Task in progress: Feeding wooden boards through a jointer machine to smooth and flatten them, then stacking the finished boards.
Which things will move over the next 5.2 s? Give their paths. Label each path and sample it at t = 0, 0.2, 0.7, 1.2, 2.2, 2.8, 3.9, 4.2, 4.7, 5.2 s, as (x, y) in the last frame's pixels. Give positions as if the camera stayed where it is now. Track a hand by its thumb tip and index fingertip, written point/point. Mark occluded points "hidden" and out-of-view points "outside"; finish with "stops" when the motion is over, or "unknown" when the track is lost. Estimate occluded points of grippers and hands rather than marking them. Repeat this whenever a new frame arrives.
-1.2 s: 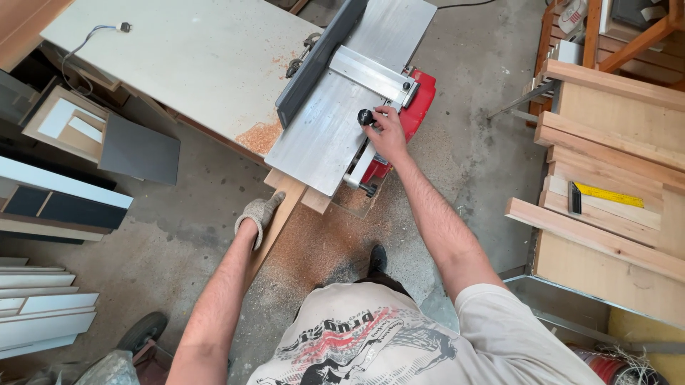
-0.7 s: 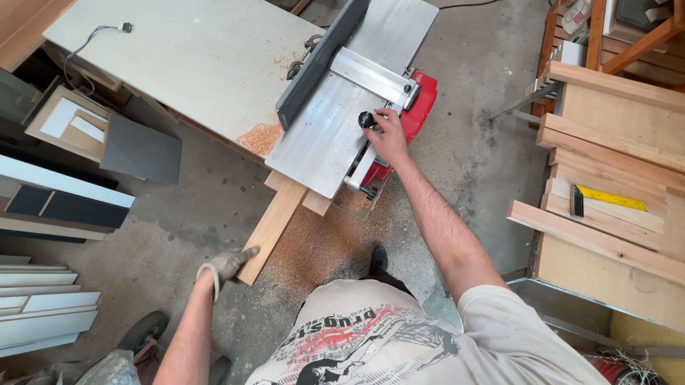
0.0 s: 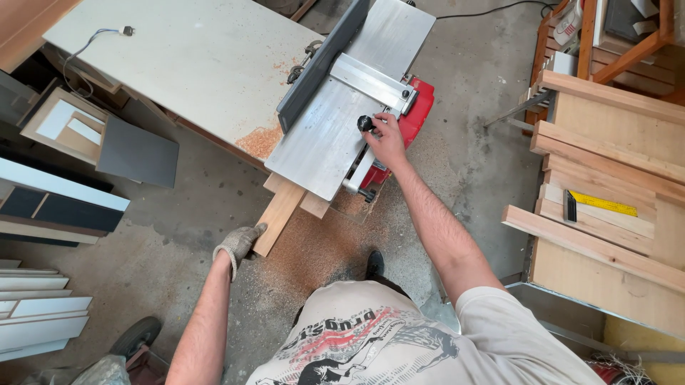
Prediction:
long light wooden board: (280, 212) (282, 209) (283, 206) (286, 196) (283, 179) outside outside outside outside outside
left hand: (267, 227)/(261, 237) (269, 220)/(263, 230) (262, 232)/(264, 234) (271, 211)/(271, 212) (293, 185)/(287, 182) (380, 119)/(359, 120) (391, 109)/(368, 107) (392, 107)/(370, 105) (397, 99)/(378, 102) (394, 109)/(375, 110)
right hand: (363, 134)/(367, 122) (363, 134)/(367, 122) (363, 135)/(368, 122) (364, 135)/(368, 122) (366, 134)/(369, 123) (390, 131)/(383, 117) outside/(416, 12) outside/(412, 10) outside outside

